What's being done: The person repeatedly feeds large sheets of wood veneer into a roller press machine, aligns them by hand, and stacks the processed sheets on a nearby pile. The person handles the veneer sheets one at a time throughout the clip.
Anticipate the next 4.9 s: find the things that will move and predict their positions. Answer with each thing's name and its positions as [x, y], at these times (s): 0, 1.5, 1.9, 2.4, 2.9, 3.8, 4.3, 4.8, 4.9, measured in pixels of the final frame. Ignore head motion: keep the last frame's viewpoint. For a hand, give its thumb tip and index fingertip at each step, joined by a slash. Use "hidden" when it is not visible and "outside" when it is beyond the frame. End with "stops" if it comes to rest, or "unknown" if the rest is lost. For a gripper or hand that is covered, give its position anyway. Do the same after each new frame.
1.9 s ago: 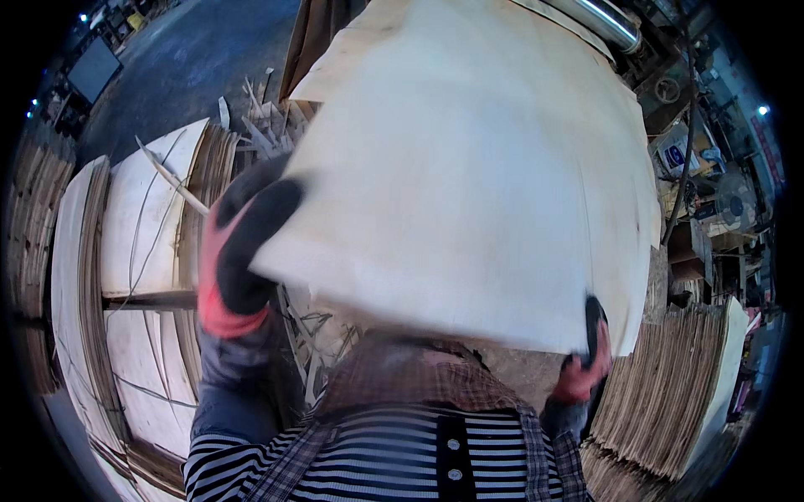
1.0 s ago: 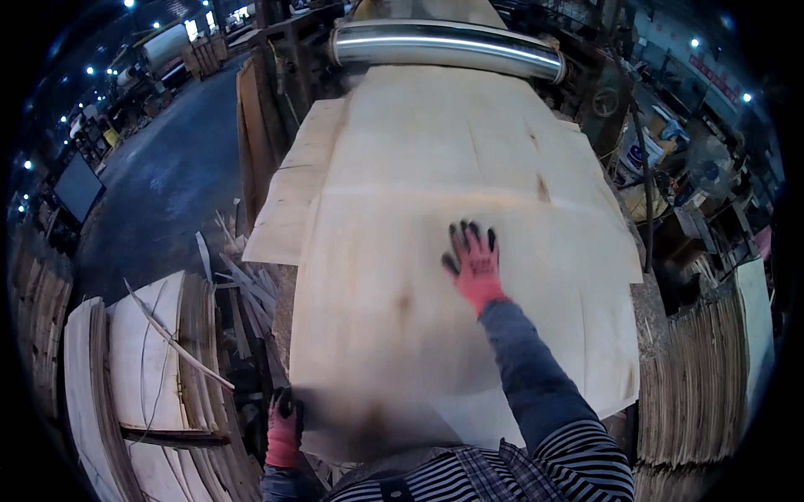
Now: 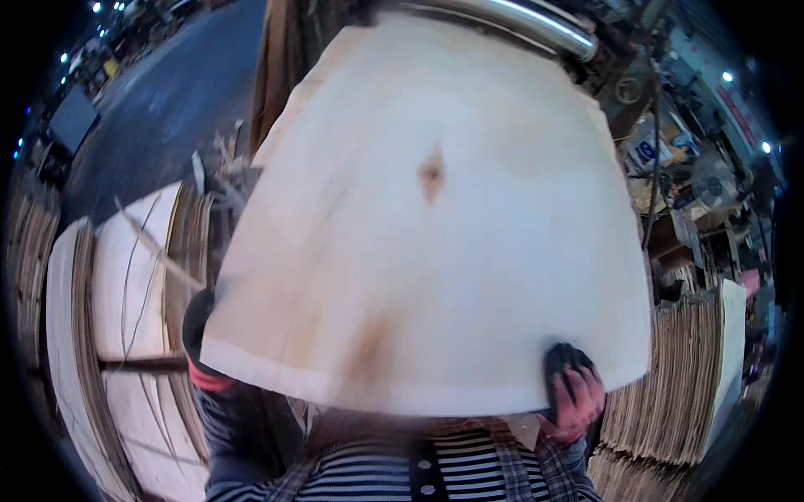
veneer sheet with a dark knot: [446, 207] [498, 11] hidden hidden hidden hidden hidden hidden hidden
veneer sheet with small knots: hidden [588, 280] [558, 89] [487, 32] [468, 37] hidden hidden hidden hidden
tan veneer sheet with small knots: hidden hidden [450, 321] [450, 321] [449, 240] [490, 91] [480, 39] hidden hidden
pale veneer sheet with reddish knots: hidden hidden hidden hidden hidden [464, 258] [466, 198] [450, 242] [444, 239]
left hand: [202, 308]/[213, 281] [254, 400]/[272, 355] [289, 306]/[286, 286] [316, 345]/[291, 313] [314, 337]/[306, 301] [280, 336]/[272, 325] [290, 332]/[282, 314] [267, 317]/[252, 242] [253, 289]/[228, 225]
right hand: [532, 403]/[557, 367] [523, 415]/[539, 387] [512, 274]/[518, 235] [465, 190]/[481, 160] [470, 390]/[489, 353] [498, 193]/[506, 163] [466, 305]/[479, 266] [534, 381]/[546, 348] [564, 378]/[580, 342]

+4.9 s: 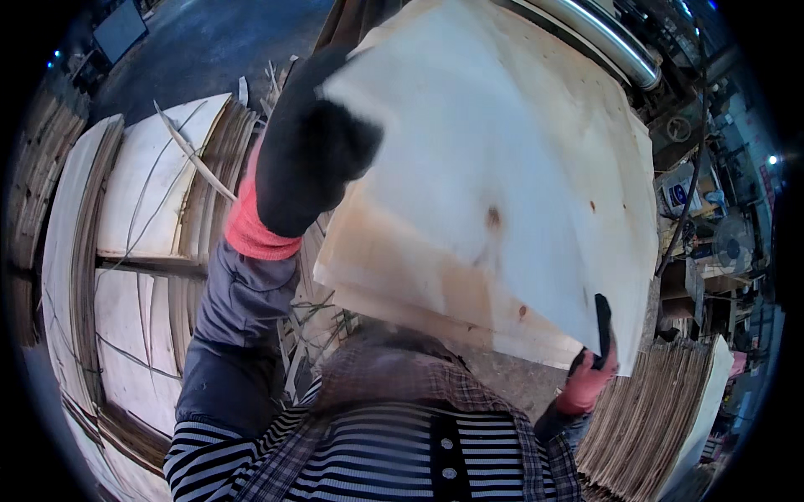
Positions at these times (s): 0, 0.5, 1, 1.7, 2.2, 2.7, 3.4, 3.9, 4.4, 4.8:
pale veneer sheet with reddish knots: [515, 182] [562, 94] [578, 62] [638, 14] [638, 14] hidden hidden hidden hidden hidden
streaked veneer sheet with two knots: hidden [490, 268] [490, 268] [541, 160] [553, 151] [540, 158] [522, 166] [519, 165] [525, 162] [549, 177]
left hand: [338, 160]/[339, 89] [350, 238]/[329, 206] [341, 218]/[336, 207] [381, 201]/[386, 193] [376, 184]/[393, 167] [357, 187]/[372, 176] [339, 221]/[325, 201] [342, 226]/[327, 201] [329, 211]/[312, 190] [559, 279]/[566, 253]
right hand: [580, 355]/[603, 322] [534, 244]/[548, 214] [538, 154]/[551, 135] [479, 345]/[501, 305] [506, 359]/[529, 322] [476, 352]/[495, 318] [465, 335]/[482, 310] [461, 332]/[480, 308] [480, 338]/[499, 305] [605, 400]/[621, 382]

